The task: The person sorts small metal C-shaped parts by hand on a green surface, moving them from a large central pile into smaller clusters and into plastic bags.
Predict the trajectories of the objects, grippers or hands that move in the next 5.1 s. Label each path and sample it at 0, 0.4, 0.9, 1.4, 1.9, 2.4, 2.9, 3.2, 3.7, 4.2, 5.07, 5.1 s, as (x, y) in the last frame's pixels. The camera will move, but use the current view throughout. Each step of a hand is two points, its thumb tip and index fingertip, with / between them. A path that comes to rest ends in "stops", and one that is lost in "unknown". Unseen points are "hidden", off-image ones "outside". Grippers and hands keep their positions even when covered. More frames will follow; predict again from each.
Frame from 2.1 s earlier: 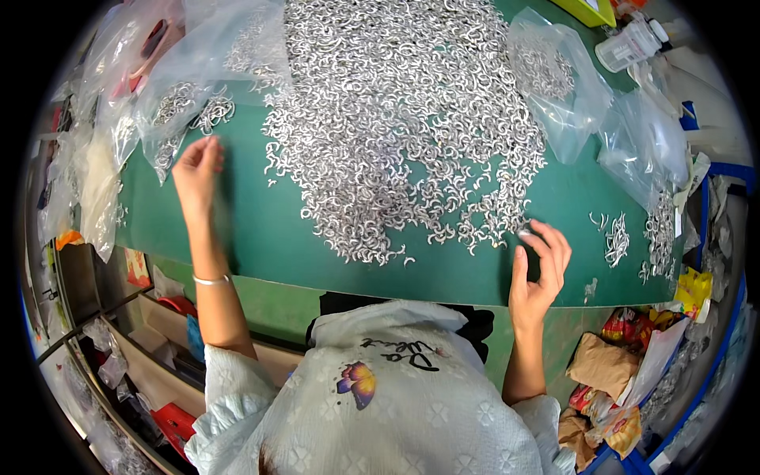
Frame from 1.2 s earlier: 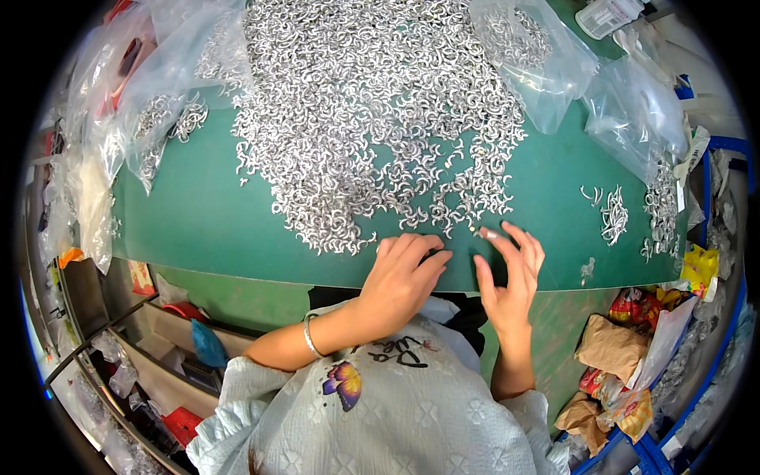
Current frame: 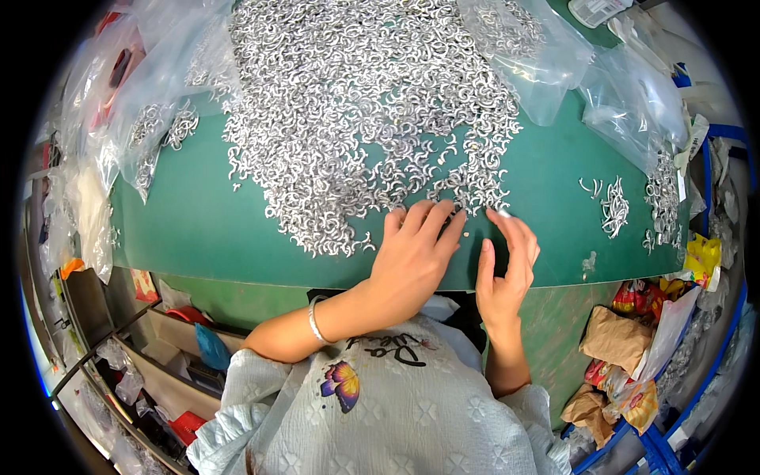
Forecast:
small C-shaped metal part: hidden hidden hidden hidden hidden hidden hidden hidden hidden (433, 257) (454, 243) (452, 242)
left hand: (449, 251)/(461, 216) (434, 265)/(453, 229) (428, 260)/(444, 225) (420, 257)/(430, 223) (424, 263)/(442, 230) (419, 263)/(439, 231) (413, 272)/(434, 238) (410, 265)/(427, 235) (397, 256)/(413, 232) (423, 275)/(429, 251) (446, 255)/(443, 201) (445, 256)/(442, 199)
right hand: (485, 240)/(496, 215) (500, 240)/(513, 213) (476, 252)/(477, 227) (491, 258)/(500, 233) (481, 254)/(483, 229) (454, 252)/(455, 225) (493, 248)/(497, 227) (493, 250)/(500, 230) (445, 274)/(443, 248) (464, 262)/(465, 246) (487, 249)/(483, 240) (487, 250)/(484, 240)

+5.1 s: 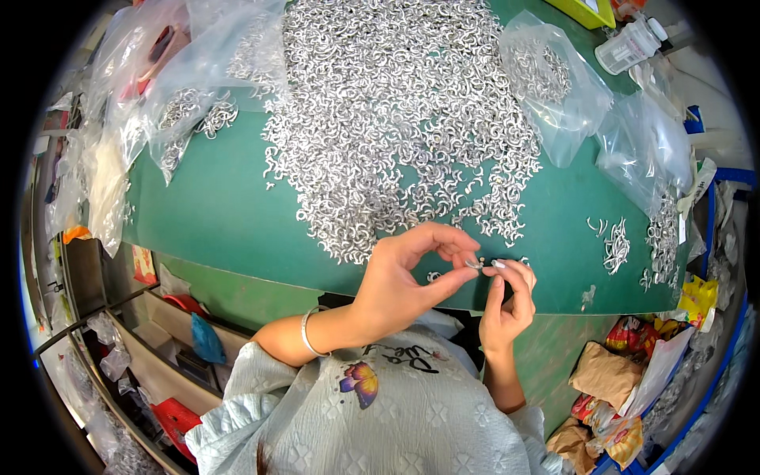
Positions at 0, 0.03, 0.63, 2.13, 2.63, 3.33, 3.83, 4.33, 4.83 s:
small C-shaped metal part: (475, 265) (474, 264) (475, 282) hidden hidden hidden hidden hidden hidden
left hand: (466, 275)/(470, 227) (465, 276)/(469, 225) (459, 281)/(461, 235) (420, 277)/(433, 258) (424, 278)/(445, 259) (424, 270)/(439, 246) (424, 279)/(452, 253) (433, 258)/(453, 231) (446, 266)/(460, 243)
right hand: (498, 275)/(496, 266) (498, 275)/(496, 266) (496, 274)/(495, 267) (464, 270)/(465, 253) (464, 269)/(469, 250) (479, 273)/(488, 253) (473, 257)/(477, 233) (475, 275)/(475, 258) (485, 299)/(490, 285)

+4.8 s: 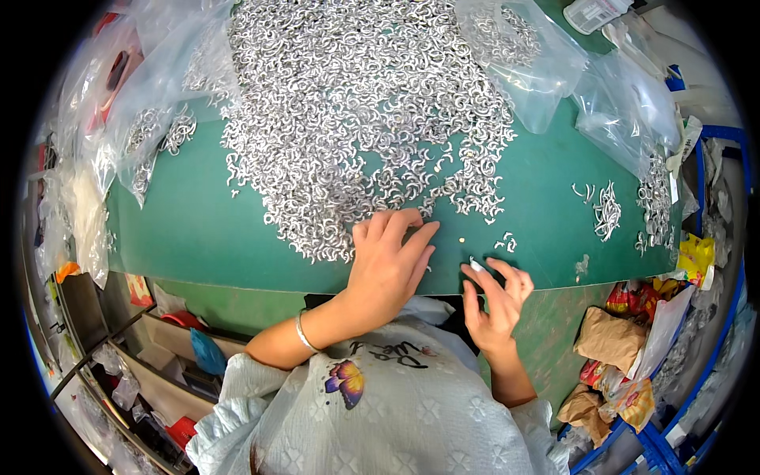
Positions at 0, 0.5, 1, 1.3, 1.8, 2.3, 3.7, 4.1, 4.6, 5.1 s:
left hand: (424, 251)/(436, 226) (459, 252)/(464, 237) (369, 168)/(372, 140) (428, 235)/(444, 214) (427, 243)/(448, 223) (424, 234)/(439, 214) (449, 238)/(478, 211) (444, 242)/(467, 212) (437, 240)/(456, 210) (429, 228)/(444, 204)
right hand: (471, 281)/(475, 265) (492, 262)/(496, 245) (465, 222)/(482, 186) (474, 242)/(493, 211) (477, 255)/(490, 233) (485, 265)/(497, 241) (482, 251)/(497, 224) (480, 243)/(495, 214) (489, 250)/(500, 224) (465, 252)/(479, 220)

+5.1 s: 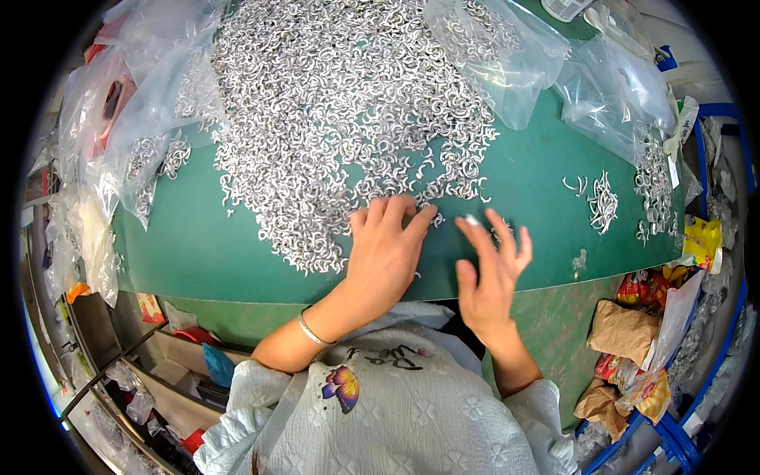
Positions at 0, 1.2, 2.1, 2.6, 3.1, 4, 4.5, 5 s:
small cluster of C-shaped metal parts: hidden hidden (497, 234) (534, 235) stops
left hand: (419, 235)/(431, 210) (416, 240)/(428, 219) (414, 234)/(417, 216) (437, 247)/(445, 223) (433, 248)/(438, 224) (437, 232)/(467, 200) (380, 214)/(396, 185) (401, 240)/(411, 216)
right hand: (454, 257)/(468, 224) (440, 245)/(450, 215) (473, 263)/(487, 235) (459, 260)/(474, 227) (457, 273)/(482, 229) (475, 226)/(506, 180) (449, 237)/(456, 195) (477, 208)/(496, 167)

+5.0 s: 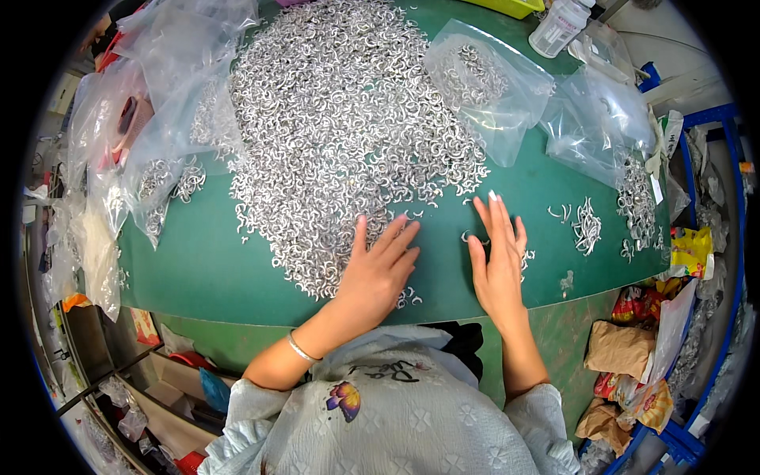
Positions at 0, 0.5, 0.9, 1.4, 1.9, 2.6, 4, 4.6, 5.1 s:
left hand: (403, 268)/(412, 246) (425, 271)/(436, 248) (403, 262)/(411, 240) (422, 266)/(434, 242) (435, 285)/(461, 260) (405, 287)/(423, 258) (399, 264)/(414, 233) (405, 278)/(424, 248) (405, 285)/(419, 258)
right hand: (471, 237)/(488, 200) (472, 252)/(484, 216) (442, 282)/(451, 239) (483, 290)/(508, 256) (473, 281)/(501, 241) (425, 290)/(442, 238) (488, 294)/(515, 260) (445, 306)/(465, 259) (444, 299)/(463, 253)

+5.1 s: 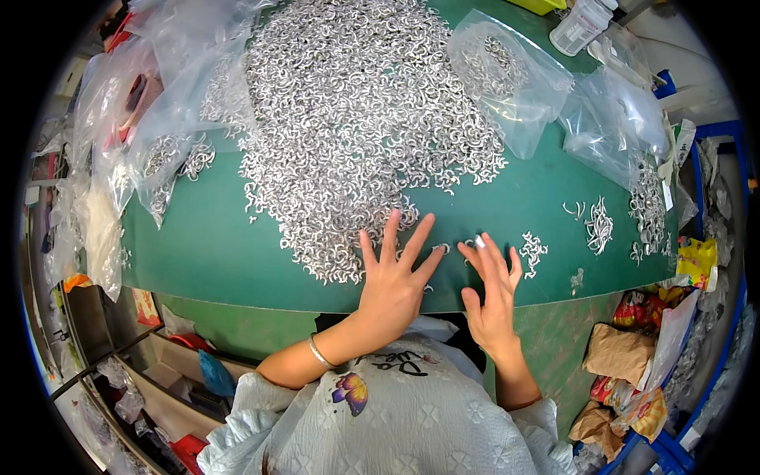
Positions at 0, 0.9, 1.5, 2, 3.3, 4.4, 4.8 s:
left hand: (415, 274)/(431, 247) (435, 265)/(438, 246) (437, 253)/(441, 246) (445, 253)/(447, 244) (425, 253)/(429, 229) (392, 261)/(397, 249) (394, 272)/(406, 260)
right hand: (455, 289)/(476, 243) (469, 280)/(476, 244) (470, 276)/(476, 248) (473, 273)/(482, 244) (478, 261)/(502, 225) (417, 290)/(430, 244) (425, 300)/(432, 260)

